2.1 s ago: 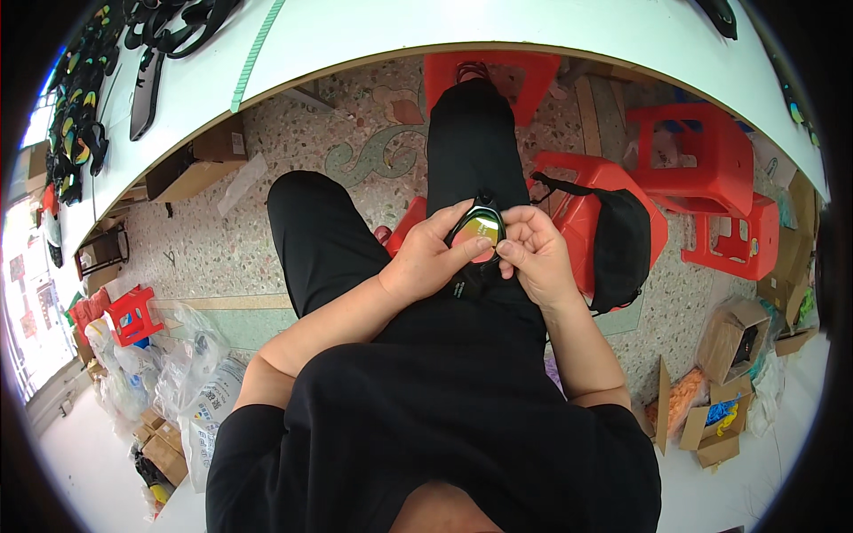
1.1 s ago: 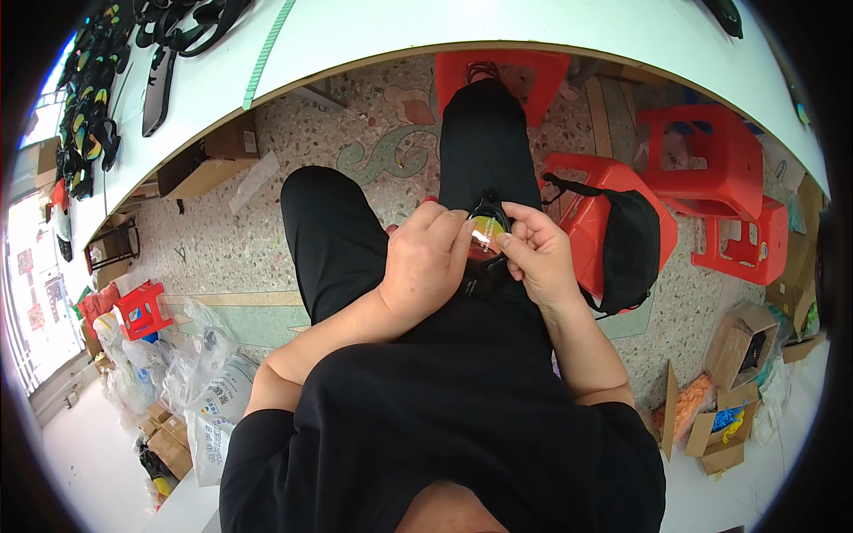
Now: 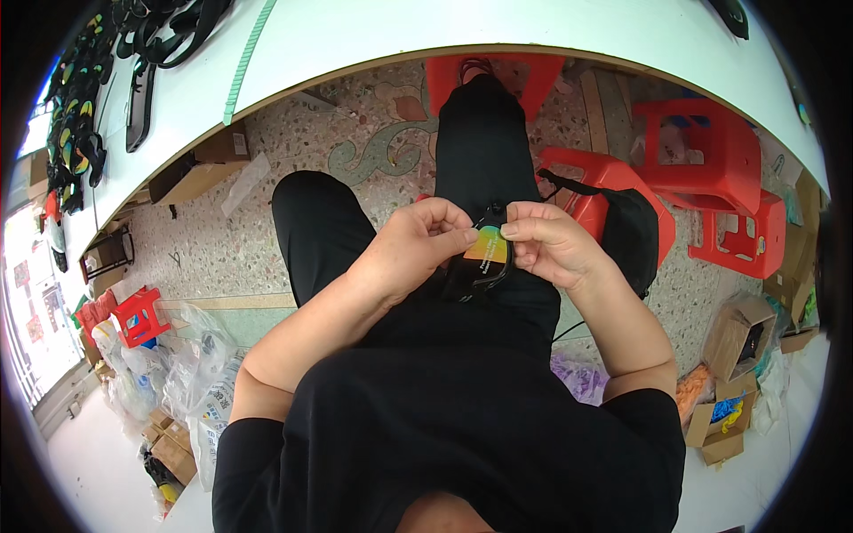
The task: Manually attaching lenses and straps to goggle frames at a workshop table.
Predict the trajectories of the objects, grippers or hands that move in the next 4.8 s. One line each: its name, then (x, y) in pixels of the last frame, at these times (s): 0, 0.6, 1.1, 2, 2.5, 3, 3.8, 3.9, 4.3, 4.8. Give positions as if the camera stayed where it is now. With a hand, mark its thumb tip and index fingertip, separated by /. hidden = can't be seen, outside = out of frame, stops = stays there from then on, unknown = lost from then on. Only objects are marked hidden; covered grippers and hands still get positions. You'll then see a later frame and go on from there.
black goggles with mirrored lens: (482, 256) (476, 254) (477, 254) (474, 237) (492, 260) (504, 275) (496, 273) (493, 267) (490, 261) (485, 259)
left hand: (475, 234)/(471, 235) (456, 277)/(441, 262) (464, 266)/(444, 258) (426, 209)/(426, 201) (472, 234)/(481, 210) (505, 249)/(496, 245) (496, 247)/(484, 243) (491, 241)/(479, 238) (475, 257)/(465, 251) (472, 274)/(453, 250)
right hand: (506, 226)/(512, 225) (482, 276)/(503, 242) (482, 264)/(506, 231) (466, 286)/(515, 225) (516, 238)/(515, 228) (519, 259)/(526, 245) (505, 259)/(513, 241) (500, 261)/(513, 233) (485, 277)/(509, 225) (486, 260)/(483, 209)

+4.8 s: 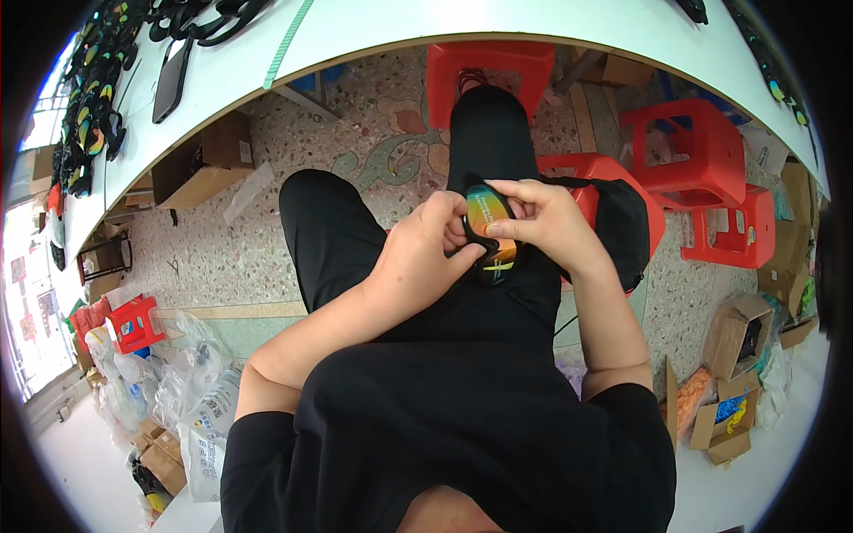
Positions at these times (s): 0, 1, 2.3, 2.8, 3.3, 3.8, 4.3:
black goggles with mirrored lens: (490, 232) (468, 253) (473, 250) (474, 252) (478, 257) (474, 255) (473, 251)
left hand: (479, 244)/(461, 220) (459, 263)/(451, 231) (459, 273)/(452, 257) (461, 273)/(461, 226) (463, 269)/(464, 234) (463, 265)/(463, 234) (457, 233)/(456, 229)
right hand: (492, 235)/(487, 189) (489, 277)/(493, 258) (485, 274)/(488, 238) (478, 276)/(487, 228) (476, 296)/(476, 239) (472, 290)/(474, 241) (462, 277)/(471, 232)

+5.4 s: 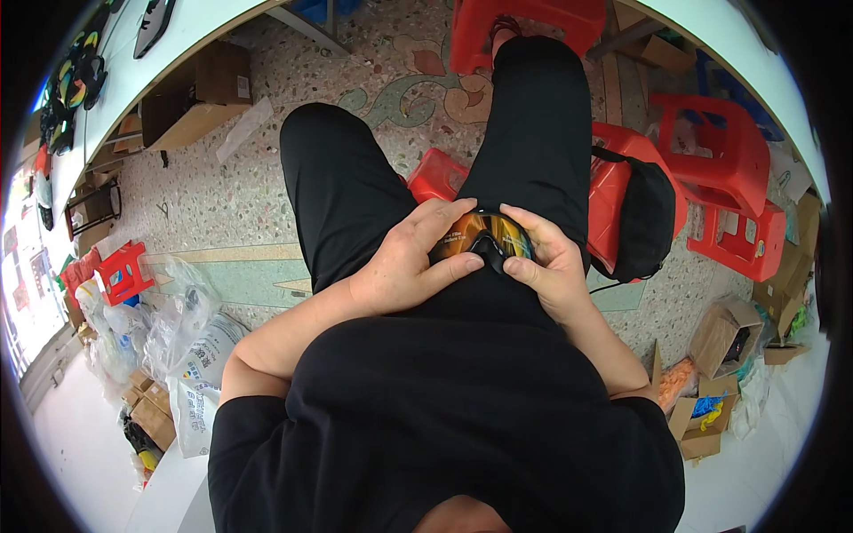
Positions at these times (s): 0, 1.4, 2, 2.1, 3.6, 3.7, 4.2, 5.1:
black goggles with mirrored lens: (482, 237) (581, 187) (735, 22) (742, 33) hidden hidden hidden hidden
left hand: (472, 265)/(476, 204) (443, 179)/(457, 168) (465, 185)/(465, 177) (471, 188)/(472, 179) (458, 188)/(457, 180) (460, 187)/(458, 179) (496, 144)/(470, 155) unknown
right hand: (502, 266)/(504, 211) (657, 183)/(654, 150) unknown

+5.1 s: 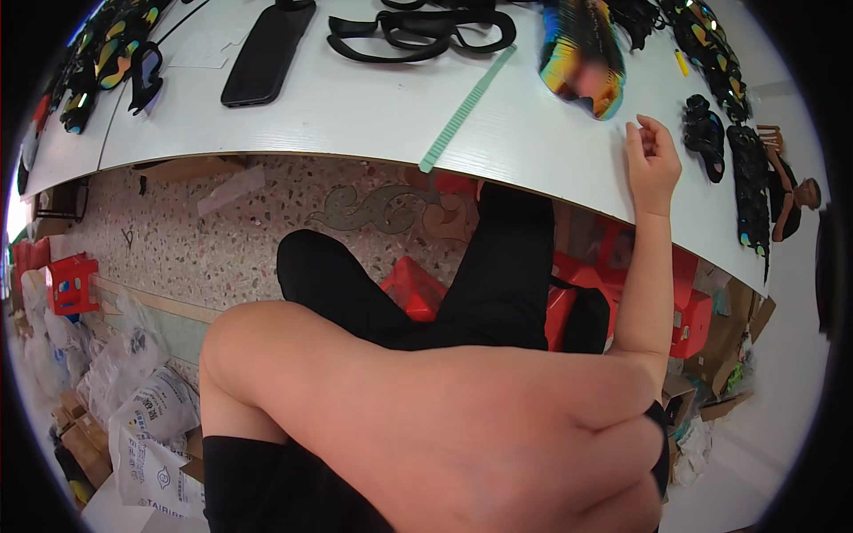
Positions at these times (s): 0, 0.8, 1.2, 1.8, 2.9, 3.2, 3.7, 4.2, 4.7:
rainbow mirrored lens: (582, 83) (588, 85) (599, 84) (586, 273) (487, 289) (485, 284) (497, 286) (502, 295) (485, 307)
black goggle frame: (388, 41) (388, 41) (394, 38) (473, 194) (467, 269) (471, 273) (484, 278) (487, 289) (467, 299)
left hand: outside/(592, 520) (391, 174)/(365, 177) (355, 22)/(318, 31) (467, 156)/(466, 132) (463, 251)/(470, 257) (466, 250)/(474, 257) (478, 258)/(482, 263) (477, 295)/(486, 262) (477, 340)/(488, 283)
right hand: (637, 129)/(645, 122) (592, 107)/(613, 74) (600, 99)/(618, 73) (594, 275)/(583, 225) (491, 311)/(508, 283) (489, 306)/(507, 280) (497, 304)/(522, 284) (497, 312)/(519, 286) (486, 320)/(504, 295)

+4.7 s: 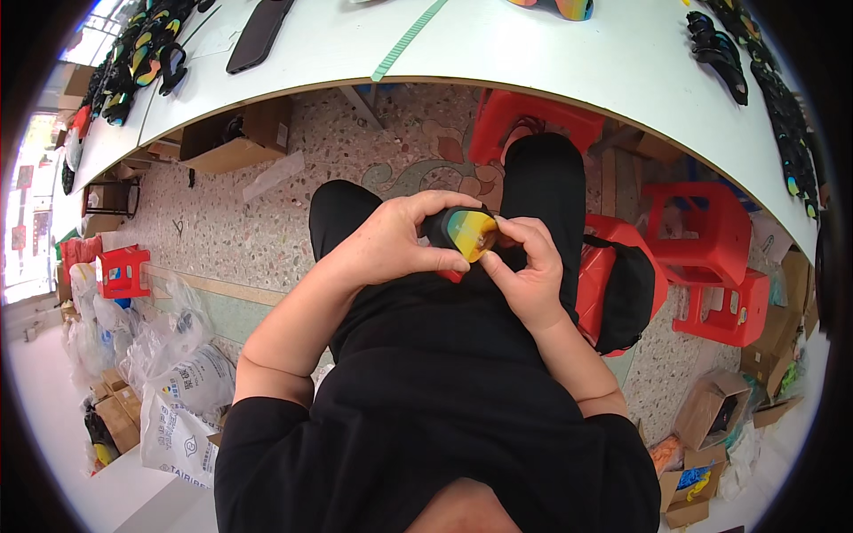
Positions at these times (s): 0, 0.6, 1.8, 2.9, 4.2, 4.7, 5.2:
black goggle frame: (456, 228) (455, 231) (466, 247) (462, 248) (477, 248) (467, 243) (464, 237)
left hand: (463, 267)/(473, 205) (463, 274)/(478, 206) (452, 291)/(470, 219) (449, 275)/(460, 207) (465, 269)/(471, 219) (450, 247)/(447, 208) (441, 235)/(436, 204)
right hand: (484, 255)/(497, 221) (480, 255)/(494, 228) (503, 246)/(493, 230) (470, 283)/(484, 227) (512, 265)/(483, 215) (555, 263)/(511, 236) (539, 234)/(505, 221)

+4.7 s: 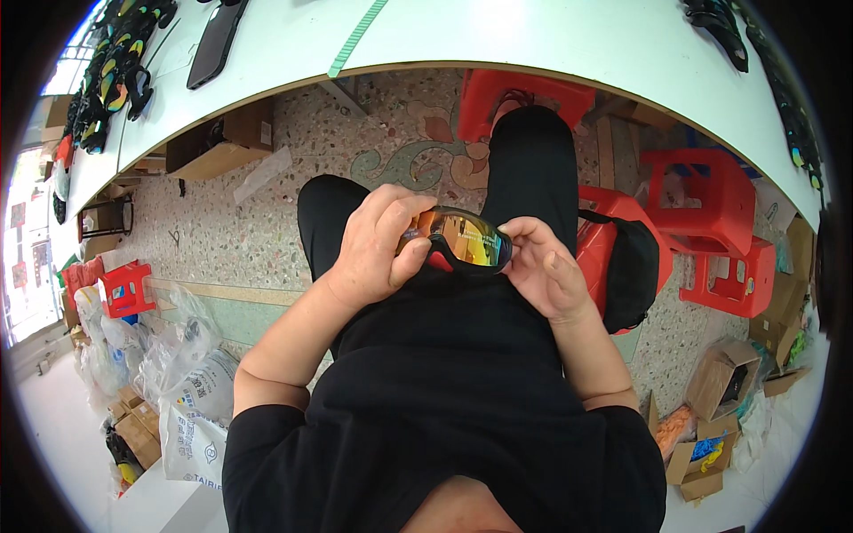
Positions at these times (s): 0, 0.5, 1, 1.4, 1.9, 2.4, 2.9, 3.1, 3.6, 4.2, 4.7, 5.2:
rainbow mirrored lens: (450, 233) (446, 222) (455, 221) (455, 208) (465, 210) (477, 222) (483, 226) (479, 223) (474, 241) (483, 235) (482, 245) (465, 187)
black goggle frame: (450, 240) (448, 231) (455, 229) (455, 218) (469, 222) (478, 232) (483, 233) (480, 227) (476, 250) (481, 242) (482, 245) (457, 187)
left hand: (434, 243)/(428, 202) (425, 231)/(417, 198) (440, 237)/(427, 198) (449, 227)/(424, 192) (463, 228)/(433, 193) (483, 256)/(447, 206) (495, 272)/(454, 209) (474, 252)/(453, 203) (464, 257)/(451, 225) (470, 262)/(457, 221) (464, 238)/(458, 217) (405, 196)/(418, 174)
right hand: (548, 254)/(500, 225) (530, 222)/(493, 209) (533, 233)/(500, 201) (514, 261)/(504, 193) (504, 244)/(500, 227) (495, 247)/(490, 221) (483, 237)/(484, 217) (487, 227)/(468, 232) (494, 284)/(493, 213) (485, 251)/(491, 221) (464, 268)/(480, 225) (476, 221)/(488, 189)

